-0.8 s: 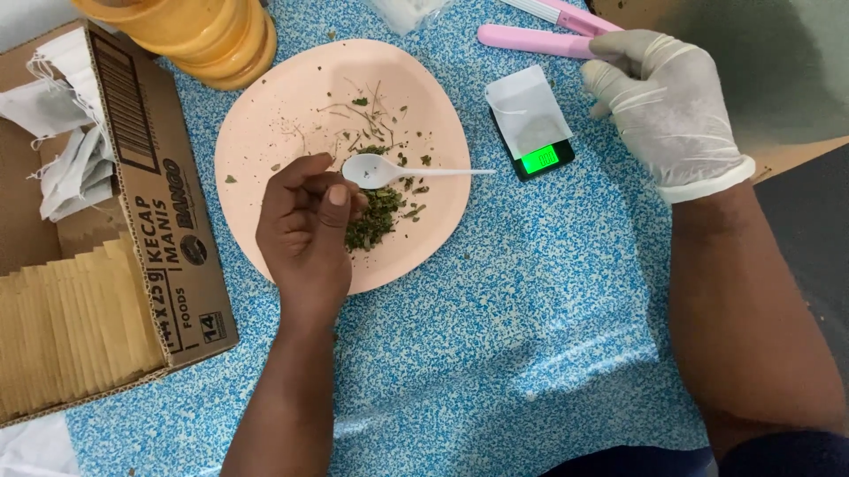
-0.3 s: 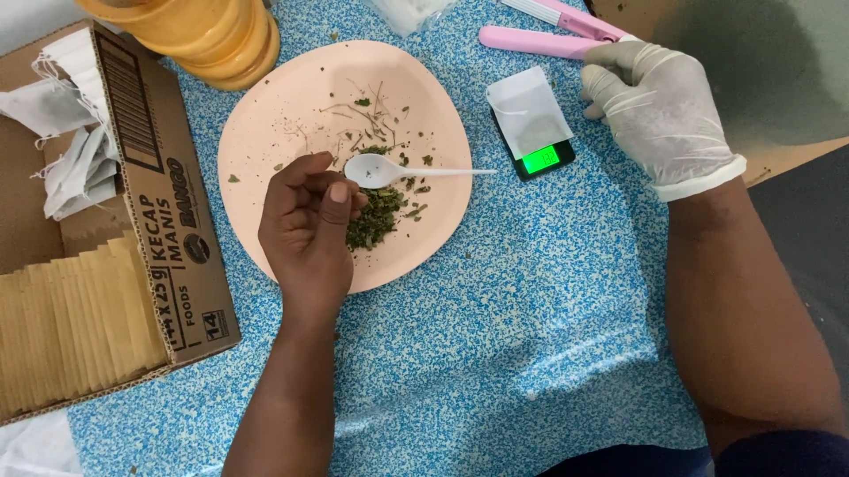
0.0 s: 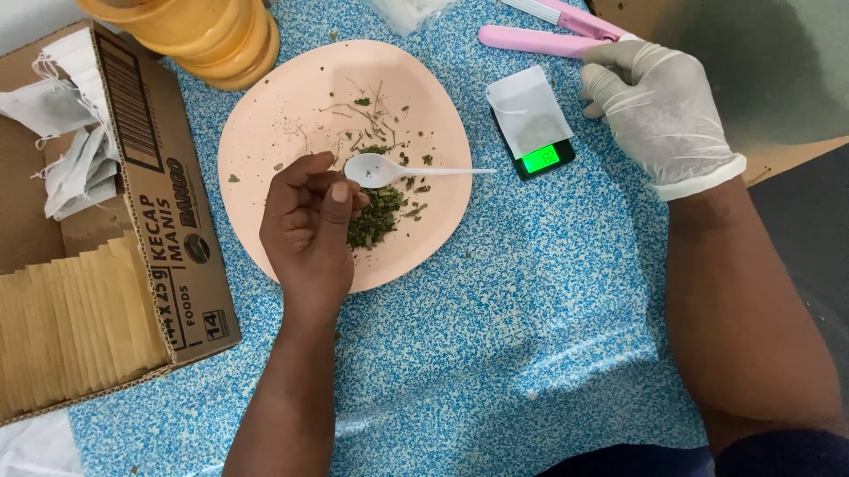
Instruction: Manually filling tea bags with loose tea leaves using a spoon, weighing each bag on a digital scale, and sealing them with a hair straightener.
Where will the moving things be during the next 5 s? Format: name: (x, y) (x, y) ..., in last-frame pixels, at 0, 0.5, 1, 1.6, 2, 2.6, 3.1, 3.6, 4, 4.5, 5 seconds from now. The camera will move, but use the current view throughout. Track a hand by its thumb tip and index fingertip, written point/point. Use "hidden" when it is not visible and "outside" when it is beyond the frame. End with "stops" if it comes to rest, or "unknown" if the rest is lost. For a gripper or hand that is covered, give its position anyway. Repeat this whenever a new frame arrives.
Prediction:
white filled tea bag: (528, 110) (528, 110) (528, 110) (528, 110) (528, 110) (528, 110) (532, 101) (455, 138) (365, 178) (265, 211) (251, 214)
left hand: (339, 188)/(329, 162) (338, 186)/(329, 162) (340, 187)/(331, 164) (341, 187)/(331, 162) (340, 187)/(331, 163) (339, 187)/(327, 160) (336, 188)/(327, 160) (341, 189)/(334, 157) (376, 215)/(369, 191) (264, 258)/(279, 228) (243, 250)/(211, 212)
right hand: (583, 74)/(577, 58) (583, 74)/(577, 58) (584, 75)/(577, 60) (583, 75)/(577, 59) (583, 75)/(579, 57) (557, 106)/(560, 73) (558, 102)/(553, 55) (485, 138)/(495, 59) (378, 183)/(382, 107) (317, 250)/(305, 216) (280, 240)/(287, 221)

